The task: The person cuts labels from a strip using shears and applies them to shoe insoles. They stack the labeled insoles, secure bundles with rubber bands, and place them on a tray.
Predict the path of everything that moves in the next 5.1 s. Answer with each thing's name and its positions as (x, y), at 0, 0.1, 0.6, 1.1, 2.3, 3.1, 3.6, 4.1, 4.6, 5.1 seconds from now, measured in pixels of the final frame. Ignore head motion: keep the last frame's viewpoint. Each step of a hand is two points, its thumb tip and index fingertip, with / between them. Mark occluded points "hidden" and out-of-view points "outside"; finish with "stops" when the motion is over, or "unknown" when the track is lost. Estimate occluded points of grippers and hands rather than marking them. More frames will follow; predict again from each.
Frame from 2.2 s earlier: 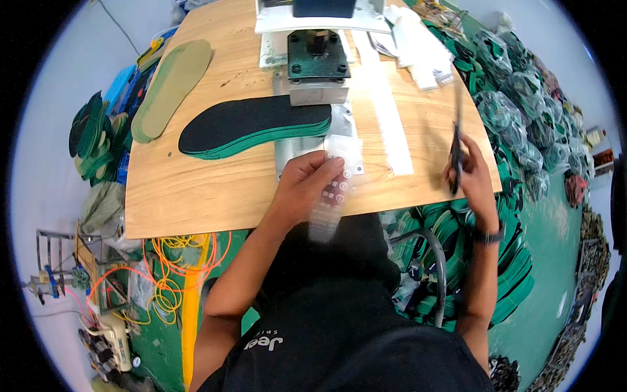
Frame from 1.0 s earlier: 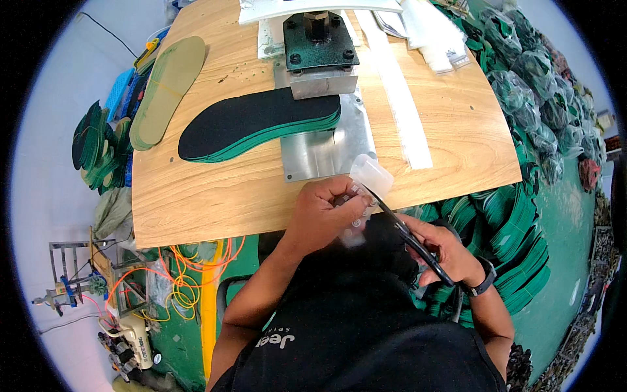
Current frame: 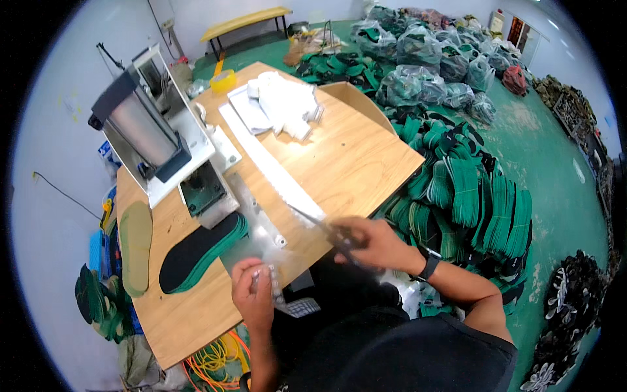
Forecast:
black-handled shears: (331, 233) (324, 203) (316, 164) stops
clear label strip with white logos: (278, 294) (279, 281) (266, 322) (233, 302) (251, 284) (258, 295) (263, 287) (243, 280) (271, 261) (244, 266)
left hand: (265, 270)/(268, 270) (279, 269)/(279, 266) (244, 293)/(249, 287) (216, 285)/(220, 277) (229, 280)/(239, 271) (237, 287)/(238, 285) (192, 261)/(197, 256) (213, 273)/(212, 270) (219, 256)/(201, 225) (215, 258)/(197, 230)
right hand: (338, 260)/(337, 225) (337, 224)/(340, 196) (325, 164)/(326, 145) (298, 217)/(292, 208) (264, 294)/(261, 275) (264, 291)/(271, 294) (265, 284)/(271, 284) (252, 284)/(257, 287) (276, 256)/(273, 259) (244, 252)/(249, 266)

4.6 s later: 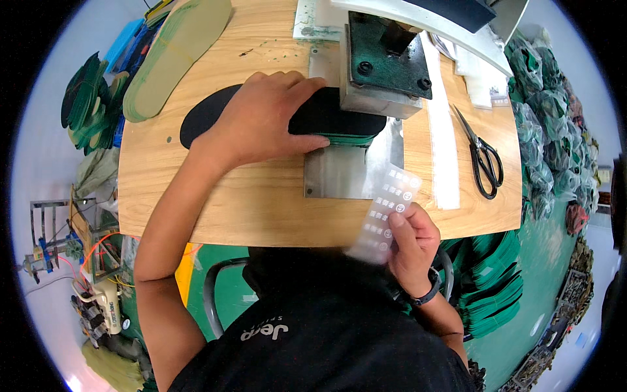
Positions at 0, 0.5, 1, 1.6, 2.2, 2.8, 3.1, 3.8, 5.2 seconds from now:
clear label strip with white logos: (384, 213) (347, 190) (352, 175) (351, 177) (346, 179) (353, 178) (356, 179) (348, 187) (348, 177)
left hand: (313, 145)/(318, 86) (307, 143)/(306, 87) (303, 145)/(312, 84) (308, 144)/(313, 87) (307, 139)/(307, 87) (311, 138)/(307, 86) (311, 139)/(307, 86) (298, 123)/(302, 100) (304, 138)/(307, 86)
right hand: (396, 214)/(388, 213) (362, 175)/(354, 196) (371, 146)/(364, 167) (366, 142)/(362, 161) (364, 140)/(358, 162) (368, 143)/(361, 163) (371, 143)/(365, 163) (364, 175)/(361, 195) (364, 146)/(358, 165)

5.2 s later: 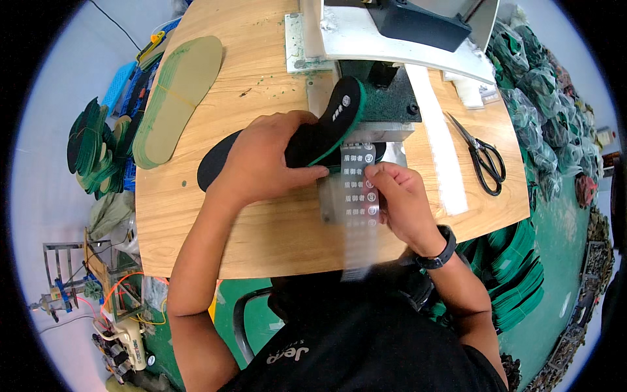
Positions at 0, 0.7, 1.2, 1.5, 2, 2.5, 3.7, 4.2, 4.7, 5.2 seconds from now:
clear label strip with white logos: (360, 201) (368, 203) (365, 211) (367, 215) (380, 212) (368, 208) (363, 211) (362, 218) (387, 227) (362, 214)
stack of black-topped green insoles: (291, 150) (280, 152) (284, 154) (301, 151) (279, 153) (280, 155) (276, 154) (291, 154) (303, 152) (273, 156)
left hand: (313, 169)/(308, 119) (276, 135)/(282, 126) (297, 149)/(297, 129) (321, 172)/(318, 113) (286, 135)/(299, 106) (281, 136)/(284, 128) (274, 134)/(274, 127) (305, 157)/(302, 115) (314, 172)/(312, 125) (271, 136)/(270, 126)
right hand: (370, 169)/(367, 188) (376, 163)/(376, 184) (371, 160)/(369, 182) (376, 162)/(371, 184) (390, 164)/(382, 177) (373, 162)/(369, 182) (374, 169)/(375, 190) (370, 167)/(370, 187) (410, 174)/(398, 180) (369, 169)/(368, 191)

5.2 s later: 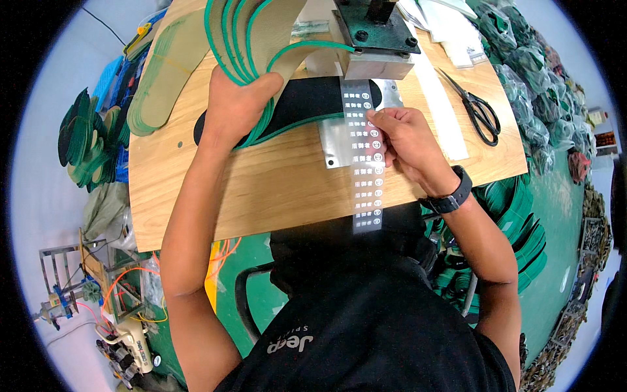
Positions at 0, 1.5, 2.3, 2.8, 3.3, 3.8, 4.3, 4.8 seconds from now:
clear label strip with white logos: (365, 157) (384, 157) (372, 156) (365, 155) (382, 144) (367, 146) (368, 153) (387, 153)
stack of black-topped green insoles: (274, 98) (306, 98) (281, 92) (304, 98) (283, 96) (268, 97) (284, 90) (302, 95)
left hand: (273, 77)/(271, 70) (314, 109)/(308, 64) (281, 82)/(276, 58) (316, 117)/(306, 62) (288, 90)/(285, 60) (268, 87)/(259, 73) (299, 100)/(286, 63) (309, 113)/(295, 61)
right hand: (369, 112)/(370, 133) (396, 115)/(391, 130) (373, 108)/(378, 128) (375, 113)/(378, 134) (397, 108)/(394, 127) (372, 109)/(379, 133) (372, 112)/(379, 137) (402, 115)/(399, 130)

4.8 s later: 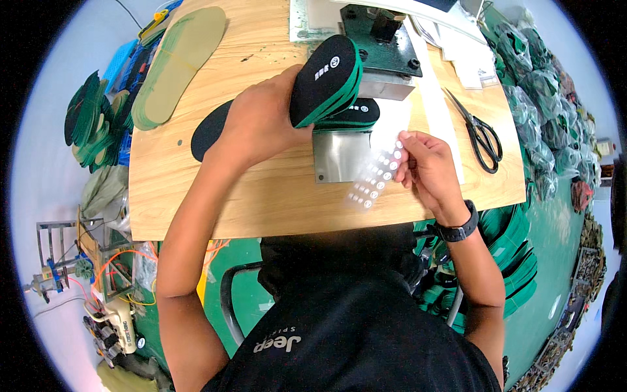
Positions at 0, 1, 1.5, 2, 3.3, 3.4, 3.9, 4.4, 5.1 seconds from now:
clear label strip with white logos: (380, 171) (354, 165) (361, 158) (360, 152) (355, 162) (353, 161) (357, 152) (353, 156) (450, 168)
stack of black-topped green insoles: (301, 106) (269, 100) (322, 98) (275, 98) (261, 109) (261, 110) (267, 110) (271, 108) (271, 138)
left hand: (305, 125)/(298, 70) (275, 99)/(265, 77) (303, 128)/(298, 75) (272, 98)/(265, 75) (269, 96)/(261, 81) (271, 97)/(261, 81) (268, 97)/(258, 81) (277, 102)/(270, 71) (272, 155)/(261, 97)
right hand: (399, 135)/(395, 150) (365, 131)/(369, 154) (367, 134)/(369, 155) (377, 127)/(372, 142) (363, 131)/(370, 154) (364, 130)/(370, 155) (372, 131)/(374, 154) (370, 135)/(371, 153) (457, 137)/(454, 134)

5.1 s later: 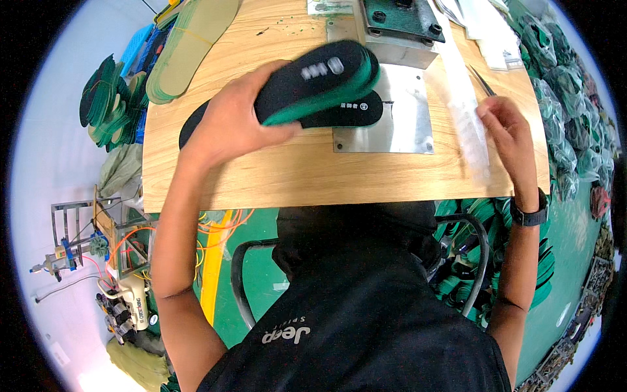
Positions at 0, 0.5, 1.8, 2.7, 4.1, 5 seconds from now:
clear label strip with white logos: (474, 145) (492, 138) stops
stack of black-topped green insoles: (282, 100) (269, 138) (539, 121) (548, 130) stops
bundle of tan-backed green insoles: (192, 41) (192, 41) (187, 38) (148, 108) (362, 223) (302, 153)
left hand: (286, 122)/(275, 65) (267, 163)/(245, 103) (191, 35)/(165, 37) (118, 138)/(142, 102) (306, 245)/(317, 189) (229, 178)/(208, 134)
right hand: (481, 113)/(479, 110) (311, 156)/(311, 99) (538, 123)/(546, 117) (448, 162)/(466, 123) (428, 240)/(383, 219) (345, 189)/(354, 142)

